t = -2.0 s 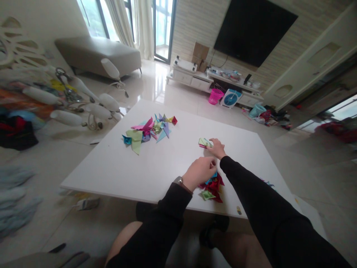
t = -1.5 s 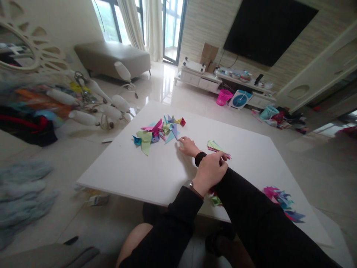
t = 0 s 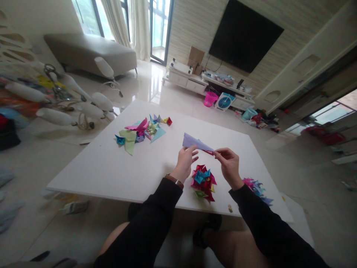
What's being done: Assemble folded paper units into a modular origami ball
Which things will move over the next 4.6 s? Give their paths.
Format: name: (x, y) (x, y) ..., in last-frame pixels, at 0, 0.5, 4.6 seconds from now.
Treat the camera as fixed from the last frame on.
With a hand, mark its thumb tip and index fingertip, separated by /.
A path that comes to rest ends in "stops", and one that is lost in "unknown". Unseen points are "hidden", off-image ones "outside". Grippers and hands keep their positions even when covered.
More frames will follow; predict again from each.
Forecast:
lavender paper airplane: (195, 143) (212, 139) (199, 144)
left hand: (196, 146)/(194, 147) (187, 143)/(187, 141) (191, 146)/(192, 145)
right hand: (213, 151)/(215, 153) (227, 150)/(229, 151) unknown

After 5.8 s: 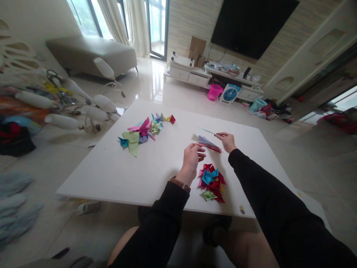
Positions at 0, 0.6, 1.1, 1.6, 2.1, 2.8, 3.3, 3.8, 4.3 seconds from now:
light blue paper airplane: (208, 131) (206, 137) (205, 140) (201, 140) (205, 140) stops
light green paper pinwheel: (132, 140) (132, 140) (132, 140) (132, 140) (132, 140) (139, 140) (216, 157) (224, 163) (225, 161)
left hand: (201, 150)/(202, 147) (199, 149)/(198, 145) (196, 148)/(197, 144) (198, 148)/(198, 145) (197, 142)/(196, 141) (190, 138)/(190, 138) (193, 145)/(192, 143) (222, 162)/(215, 158) (213, 159)/(212, 156)
right hand: (214, 134)/(217, 134) (215, 140)/(216, 140) (214, 145)/(215, 143) (202, 144)/(198, 138) (155, 151)/(150, 144) (146, 143)/(144, 142) (220, 159)/(225, 156) (228, 162)/(232, 156) (236, 161)/(237, 159)

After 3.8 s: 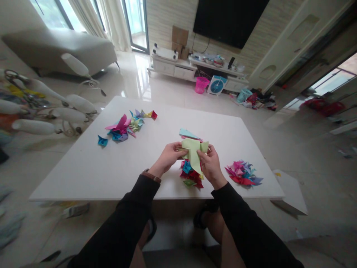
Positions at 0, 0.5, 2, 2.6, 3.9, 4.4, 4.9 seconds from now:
light green paper pinwheel: (194, 151) (197, 149) (196, 150) (194, 151) (189, 147) (222, 140) (230, 144)
left hand: (191, 151)/(188, 148) (186, 150)/(186, 147) (193, 163)/(194, 149) (186, 143)/(187, 147) (186, 145)/(181, 144) (180, 144)/(176, 141) (183, 144)/(182, 142)
right hand: (197, 150)/(203, 145) (206, 149)/(208, 146) (201, 150)/(204, 150) (204, 149)/(206, 149) (197, 153)/(202, 148) (228, 140)/(231, 136) (235, 142)/(237, 140)

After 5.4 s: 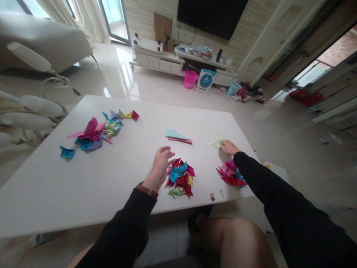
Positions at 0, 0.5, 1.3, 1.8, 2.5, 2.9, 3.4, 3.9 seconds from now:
magenta paper pinwheel: (90, 131) (90, 131) (90, 131) (90, 131) (83, 119) (132, 139) (178, 169) (179, 171)
left hand: (171, 153)/(170, 149) (171, 152)/(170, 148) (155, 155)/(161, 153) (100, 152)/(86, 148) (89, 130)/(89, 128) (127, 144)/(129, 133) (168, 171)/(171, 165) (171, 173)/(174, 168)
right hand: (222, 146)/(220, 143) (215, 144)/(216, 136) (158, 267)/(160, 256) (156, 256)/(154, 244) (163, 247)/(159, 237) (154, 228)/(151, 222) (188, 170)/(188, 163) (182, 170)/(184, 166)

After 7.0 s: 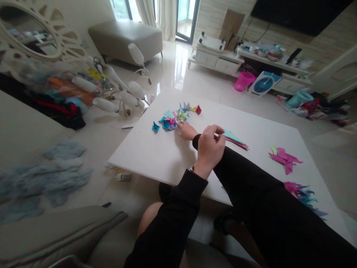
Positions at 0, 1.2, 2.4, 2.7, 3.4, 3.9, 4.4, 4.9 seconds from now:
light blue paper airplane: (169, 115) hidden (236, 140) (238, 142) (241, 142) (251, 138) (239, 130) (233, 136)
left hand: (221, 136)/(224, 134) (222, 136)/(225, 136) (243, 145)/(240, 145) (243, 144)/(240, 144) (257, 149)/(249, 149) (240, 143)/(234, 141) (233, 140)/(231, 139) (234, 140)/(231, 139)

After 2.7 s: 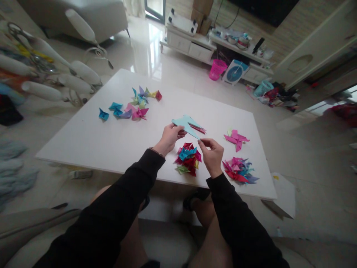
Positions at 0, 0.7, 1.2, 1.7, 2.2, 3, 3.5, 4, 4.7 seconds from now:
light blue paper airplane: (185, 126) (186, 125) (198, 121) (195, 116) (193, 122) stops
small pink origami piece: (141, 113) (141, 113) (141, 113) (141, 113) (141, 113) (141, 113) (144, 114) (162, 120) (202, 141)
left hand: (185, 126)/(182, 126) (192, 129)/(188, 131) (179, 125)/(175, 124) (170, 122)/(170, 121) (171, 122)/(170, 121) (168, 119)/(167, 117) (161, 115)/(160, 116) (161, 117)/(161, 115) (193, 144)/(194, 141)
right hand: (200, 140)/(200, 140) (202, 141)/(203, 143) (209, 134)/(211, 137) (203, 119)/(205, 121) (204, 125)/(204, 127) unknown

